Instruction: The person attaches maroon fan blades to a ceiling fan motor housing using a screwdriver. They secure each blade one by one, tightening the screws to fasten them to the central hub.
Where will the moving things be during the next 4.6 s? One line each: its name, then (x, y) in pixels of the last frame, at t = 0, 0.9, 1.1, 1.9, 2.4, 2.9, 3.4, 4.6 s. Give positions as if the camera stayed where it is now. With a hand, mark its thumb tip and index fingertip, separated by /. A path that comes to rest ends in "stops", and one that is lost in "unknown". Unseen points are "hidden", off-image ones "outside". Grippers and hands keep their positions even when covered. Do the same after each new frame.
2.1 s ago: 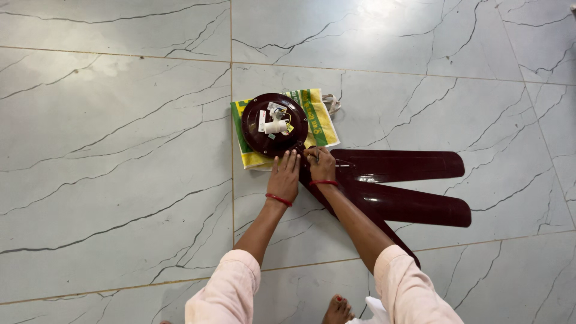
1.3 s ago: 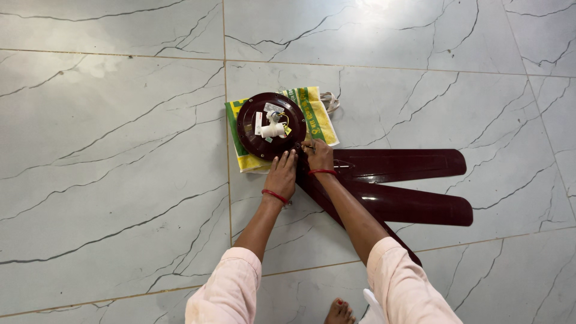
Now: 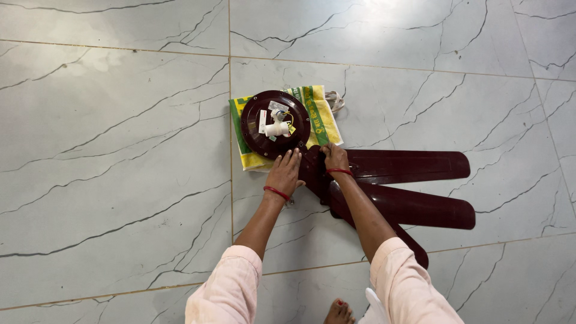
screwdriver: (323, 148) (324, 150) (323, 149) (316, 143) (313, 136) (308, 137) (307, 136) (305, 141)
right hand: (325, 147)/(323, 148) (326, 149)/(325, 149) (326, 148)/(325, 149) (314, 144)/(312, 140) (309, 146)/(307, 140) (306, 145)/(304, 141) (302, 144)/(304, 142) (303, 144)/(308, 144)

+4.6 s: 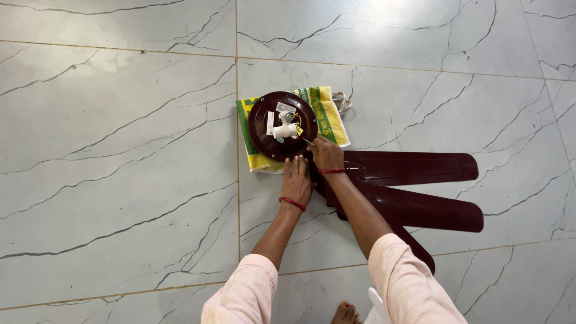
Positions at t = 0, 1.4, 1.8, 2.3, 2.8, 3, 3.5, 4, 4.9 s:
left hand: (315, 183)/(305, 157) (314, 183)/(304, 158) (314, 183)/(303, 158) (314, 184)/(304, 158) (313, 184)/(304, 158) (314, 184)/(304, 157) (312, 184)/(303, 157) (312, 183)/(303, 157) (312, 195)/(298, 157)
right hand: (308, 146)/(313, 146) (310, 146)/(309, 141) (309, 145)/(312, 145) (309, 146)/(313, 145) (310, 144)/(314, 144) (310, 144)/(314, 145) (314, 150)/(316, 140) (311, 183)/(317, 155) (314, 193)/(317, 153)

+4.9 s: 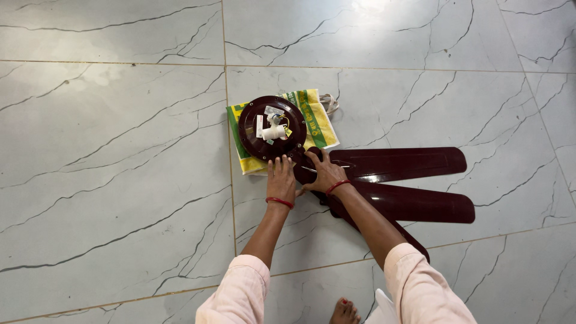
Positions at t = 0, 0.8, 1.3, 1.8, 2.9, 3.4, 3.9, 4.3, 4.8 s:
right hand: (305, 192)/(306, 152) (304, 190)/(306, 151) (303, 188)/(306, 150) (303, 189)/(306, 151) (303, 190)/(304, 152) (319, 152)/(309, 140) (320, 147)/(310, 143) (320, 148)/(312, 145) (313, 141)/(315, 142)

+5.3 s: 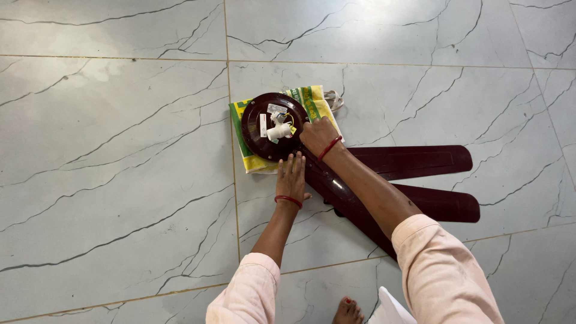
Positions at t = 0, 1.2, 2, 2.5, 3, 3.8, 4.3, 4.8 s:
screwdriver: (306, 129) (309, 132) (307, 137) (305, 137) (306, 139) (304, 142) (304, 142) (311, 141)
right hand: (310, 137)/(314, 138) (315, 138)/(318, 140) (303, 149)/(306, 137) (302, 144)/(310, 141) (304, 146)/(305, 138) (303, 146)/(306, 144) (303, 147)/(308, 143) (311, 148)/(315, 137)

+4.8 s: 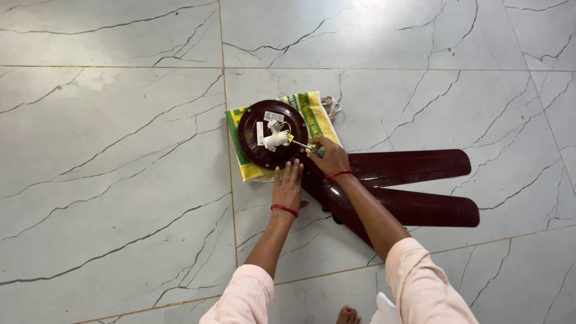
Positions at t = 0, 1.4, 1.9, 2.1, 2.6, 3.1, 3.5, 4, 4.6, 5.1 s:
left hand: (306, 206)/(300, 163) (307, 205)/(301, 163) (308, 204)/(300, 163) (308, 203)/(299, 163) (309, 200)/(301, 164) (308, 200)/(302, 163) (308, 200)/(302, 164) (315, 201)/(301, 163) (315, 191)/(300, 163) (316, 192)/(300, 162)

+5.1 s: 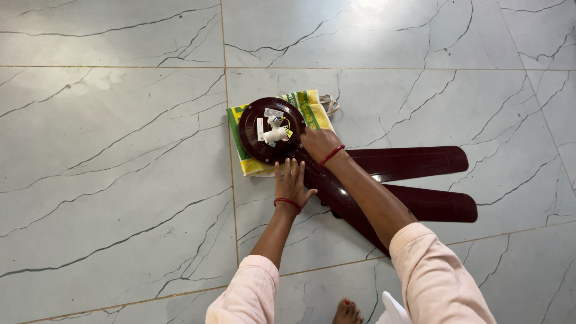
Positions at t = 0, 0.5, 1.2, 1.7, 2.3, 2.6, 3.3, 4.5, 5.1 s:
left hand: (317, 190)/(301, 160) (308, 182)/(302, 162) (298, 191)/(301, 162) (299, 191)/(300, 162) (297, 185)/(299, 160) (296, 185)/(299, 161) (296, 188)/(298, 161) stops

